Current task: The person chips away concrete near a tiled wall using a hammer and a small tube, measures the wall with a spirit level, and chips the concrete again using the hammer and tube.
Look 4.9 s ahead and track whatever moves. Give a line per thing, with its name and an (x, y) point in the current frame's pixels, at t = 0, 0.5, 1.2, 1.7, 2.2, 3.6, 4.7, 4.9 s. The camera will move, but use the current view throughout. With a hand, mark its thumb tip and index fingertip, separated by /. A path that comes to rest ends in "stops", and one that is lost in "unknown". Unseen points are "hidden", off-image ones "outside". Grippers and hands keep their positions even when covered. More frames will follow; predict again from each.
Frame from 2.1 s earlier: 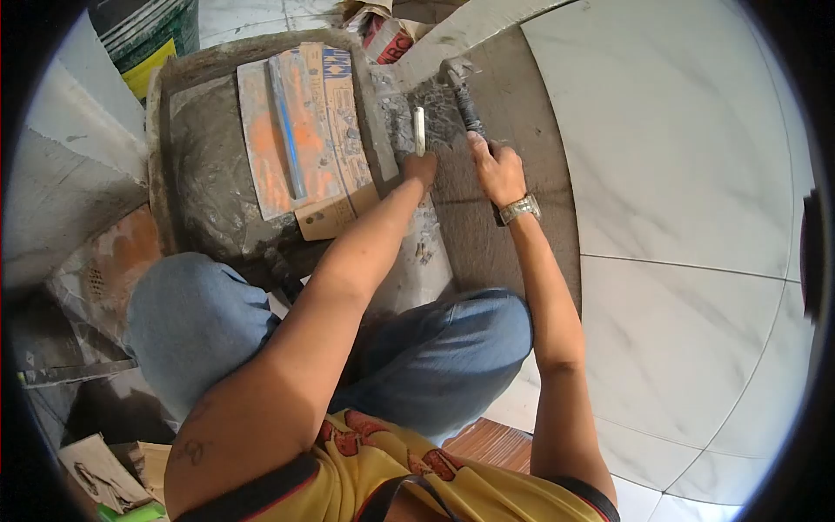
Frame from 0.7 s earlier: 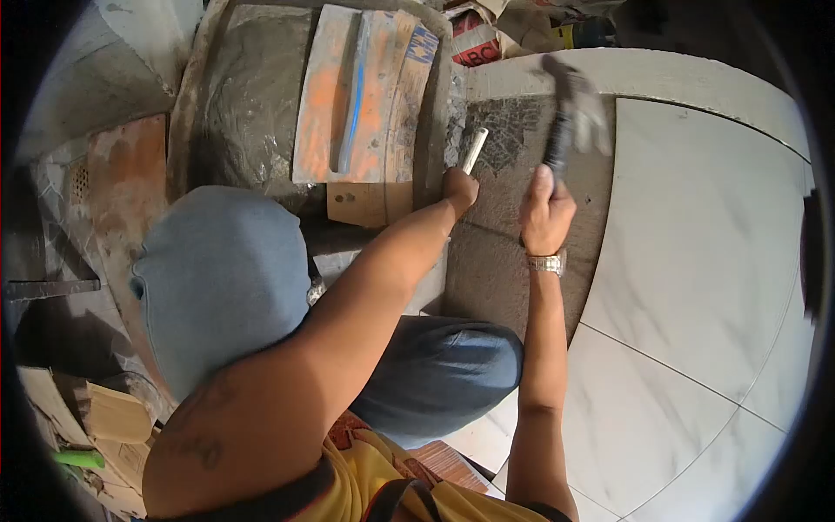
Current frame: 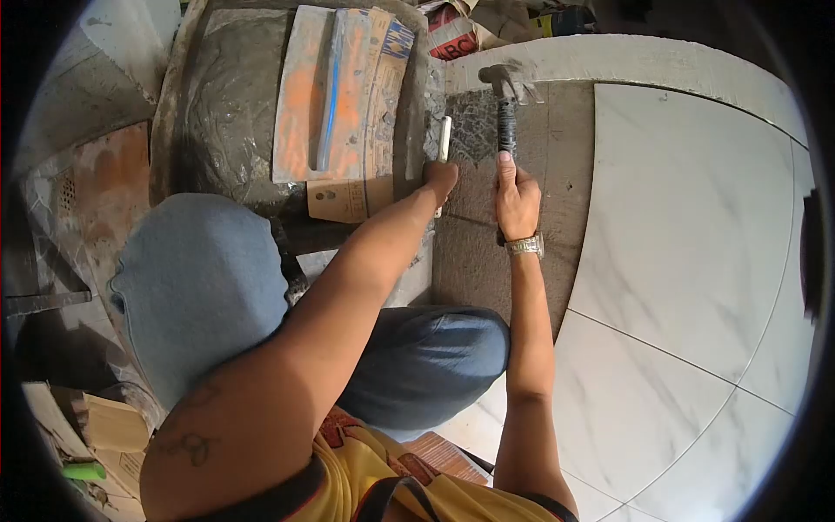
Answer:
claw hammer with black handle: (506, 130) (470, 135) (489, 135) (493, 138) (498, 136) (551, 136) (511, 115) (506, 124)
left hand: (450, 168)/(451, 172) (454, 173)/(447, 173) (454, 171)/(442, 167) (450, 175)/(442, 174) (447, 187)/(444, 183) (458, 176)/(450, 178) (457, 162)/(454, 168) (457, 160)/(458, 168)
right hand: (504, 156)/(500, 188) (473, 154)/(489, 174) (474, 157)/(493, 174) (478, 161)/(495, 183) (484, 161)/(492, 189) (526, 145)/(509, 178) (506, 134)/(497, 172) (501, 147)/(498, 178)

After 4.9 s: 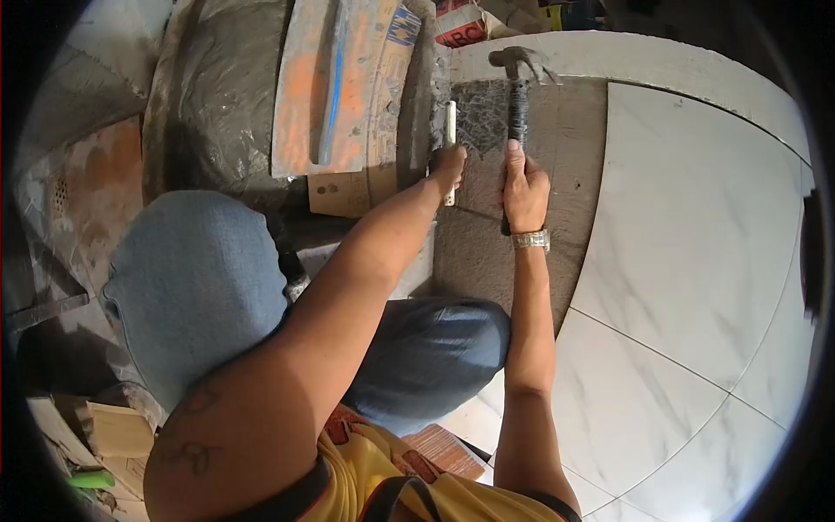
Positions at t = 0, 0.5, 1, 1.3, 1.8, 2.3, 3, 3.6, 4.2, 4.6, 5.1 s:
claw hammer with black handle: (517, 120) (462, 147) (493, 141) (480, 142) (500, 135) (541, 154) (482, 139) (510, 128) (561, 160) (568, 195) (586, 212)
small white tube: (450, 144) (445, 130) (443, 136) (442, 140) (431, 134) (443, 140) (443, 142) (449, 142) (440, 157) (443, 160) (449, 128)
left hand: (461, 151)/(462, 159) (457, 153)/(448, 159) (450, 155)/(440, 152) (452, 156)/(437, 152) (442, 154)/(433, 159) (452, 155)/(454, 160) (456, 155)/(453, 163) (455, 155)/(446, 155) (455, 166)/(453, 171) (452, 163)/(454, 175) (456, 133)/(453, 145)
right hand: (512, 144)/(506, 174) (466, 165)/(481, 175) (490, 159)/(498, 179) (480, 159)/(491, 181) (496, 154)/(500, 186) (534, 179)/(527, 204) (475, 154)/(491, 172) (507, 143)/(507, 175) (536, 172)/(527, 193) (550, 208)/(544, 225) (571, 231)/(550, 234)

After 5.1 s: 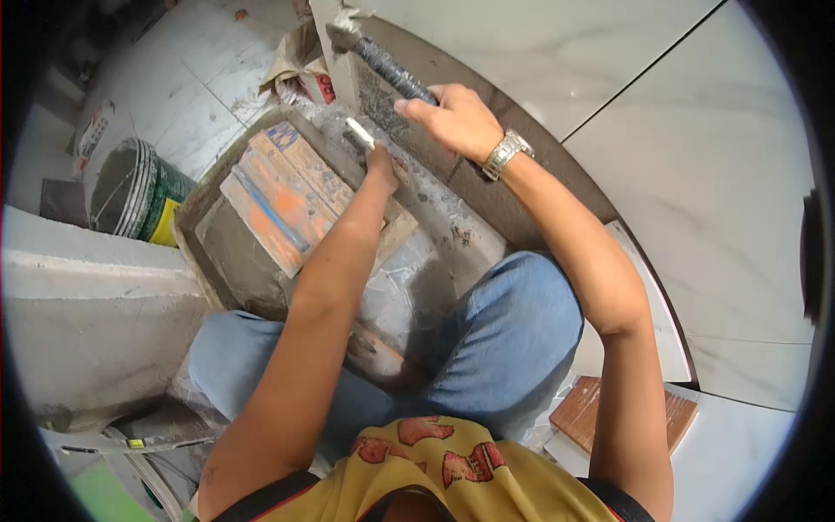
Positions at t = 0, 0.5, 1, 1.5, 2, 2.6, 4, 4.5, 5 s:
claw hammer with black handle: (403, 81) (358, 132) (357, 135) (345, 140) (361, 127) (352, 135) (328, 126) (367, 92) (333, 121)
small white tube: (369, 144) (371, 135) (373, 128) (383, 136) (371, 117) (367, 127) (370, 124) (369, 134) (364, 116)
left hand: (377, 140)/(389, 147) (388, 142)/(398, 144) (394, 140)/(403, 143) (394, 142)/(403, 143) (399, 140)/(402, 142) (386, 132)/(393, 129) (399, 131)/(394, 141) (373, 131)/(374, 141) (379, 133)/(396, 134)
right hand: (402, 108)/(430, 124) (361, 150)/(397, 155) (360, 146)/(386, 144) (349, 149)/(381, 145) (362, 139)/(392, 141) (356, 146)/(387, 144) (331, 136)/(371, 132) (373, 103)/(403, 128) (334, 130)/(371, 131)

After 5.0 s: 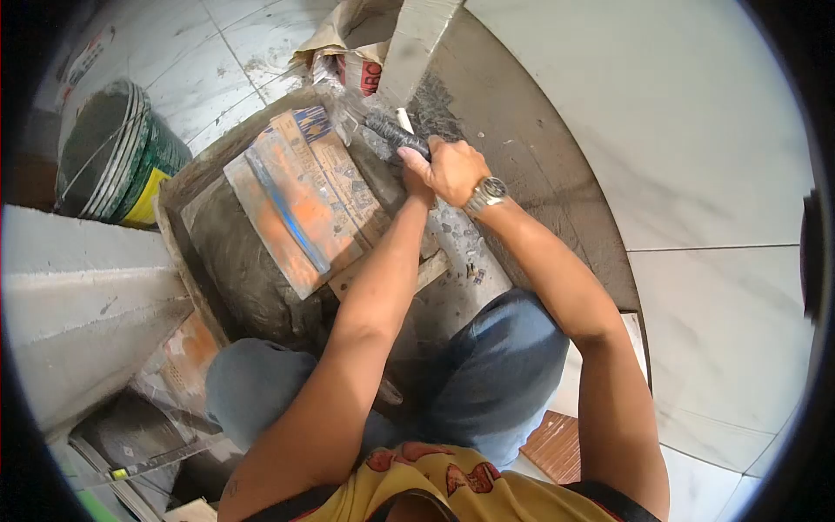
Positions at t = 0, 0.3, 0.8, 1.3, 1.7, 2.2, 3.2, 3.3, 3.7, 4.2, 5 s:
claw hammer with black handle: (402, 138) (388, 134) (448, 114) (428, 113) (420, 132) (440, 121) (443, 101) (437, 102) (434, 116) (401, 154) (386, 153)
small white tube: (406, 124) (409, 133) (418, 148) (420, 147) (424, 153) (424, 147) (419, 147) (424, 153) (422, 154) (424, 153) (413, 135)
left hand: (419, 149)/(432, 152) (432, 148)/(438, 158) (430, 151)/(423, 156) (432, 157)/(418, 155) (441, 166)/(421, 164) (430, 156)/(423, 155) (430, 155)/(421, 157) (431, 154)/(423, 160) (424, 151)/(431, 158) (433, 156)/(436, 162) (439, 156)/(440, 169)
right hand: (406, 153)/(438, 163) (397, 150)/(428, 162) (456, 132)/(468, 163) (435, 132)/(453, 162) (428, 145)/(453, 174) (450, 128)/(458, 167) (447, 117)/(452, 154) (444, 118)/(450, 156) (442, 129)/(454, 164) (401, 172)/(437, 170) (389, 172)/(430, 171)

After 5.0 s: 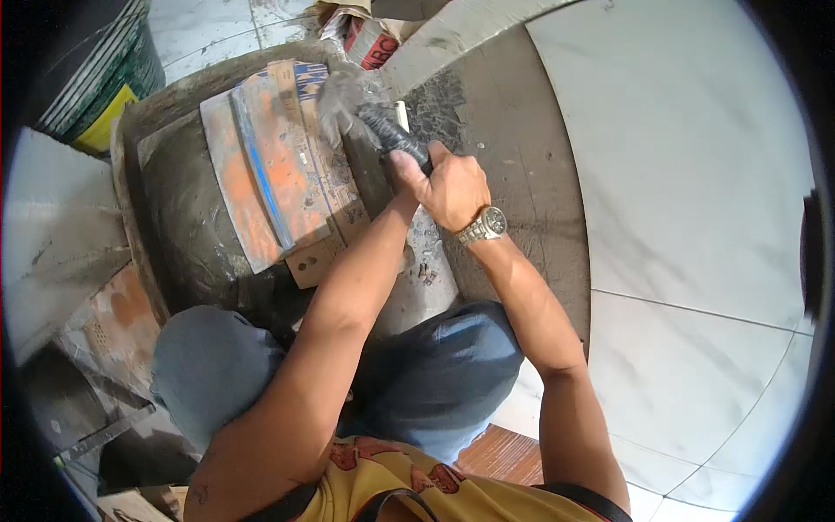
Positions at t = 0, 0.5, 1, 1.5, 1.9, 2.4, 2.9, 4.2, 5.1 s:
claw hammer with black handle: (397, 138) (409, 138) (408, 186) (427, 205) (416, 174) (412, 169) (439, 149) (417, 172) (413, 183)
small white tube: (403, 123) (401, 113) (412, 152) (418, 150) (413, 146) (412, 148) (406, 132) (408, 151) (410, 154)
left hand: (422, 151)/(419, 164) (421, 160)/(415, 171) (435, 176)/(422, 173) (434, 155)/(423, 163) (436, 166)/(419, 167) (433, 166)/(416, 172) (424, 156)/(415, 162) (419, 164)/(412, 170) (411, 160)/(417, 166)
right hand: (398, 160)/(433, 169) (416, 152)/(439, 169) (414, 213)/(427, 192) (436, 239)/(447, 209) (420, 204)/(448, 204) (422, 187)/(453, 191) (430, 169)/(453, 182) (421, 198)/(448, 189) (427, 206)/(446, 185)

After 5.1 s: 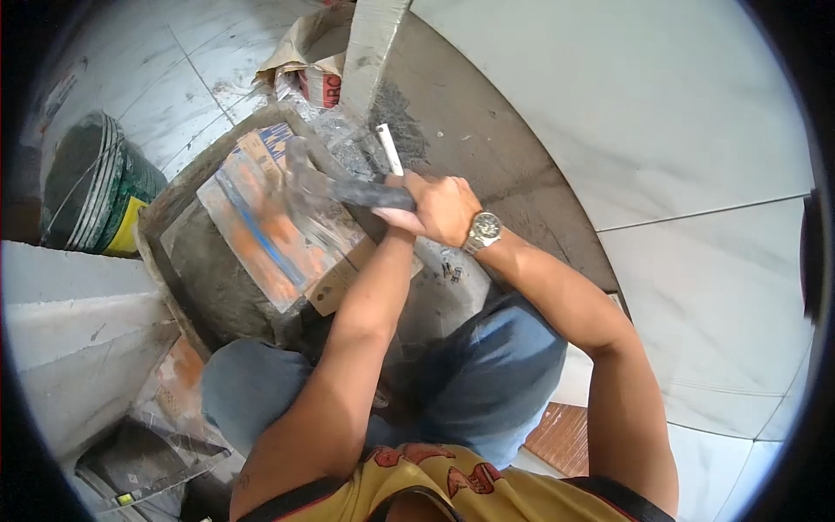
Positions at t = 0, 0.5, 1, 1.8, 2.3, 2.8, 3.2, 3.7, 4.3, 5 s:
claw hammer with black handle: (372, 194) (402, 163) (377, 186) (355, 194) (402, 160) (372, 186) (353, 167) (390, 155) (416, 251) (468, 361)
small white tube: (397, 167) (392, 158) (388, 162) (394, 163) (394, 165) (391, 159) (385, 152) (380, 136) (386, 174) (387, 194)
right hand: (388, 209)/(408, 184) (402, 184)/(429, 186) (384, 206)/(403, 191) (371, 205)/(403, 190) (397, 182)/(426, 179) (381, 205)/(400, 182) (366, 185)/(402, 181) (390, 181)/(424, 181) (455, 269)/(470, 249) (465, 420)/(462, 409)

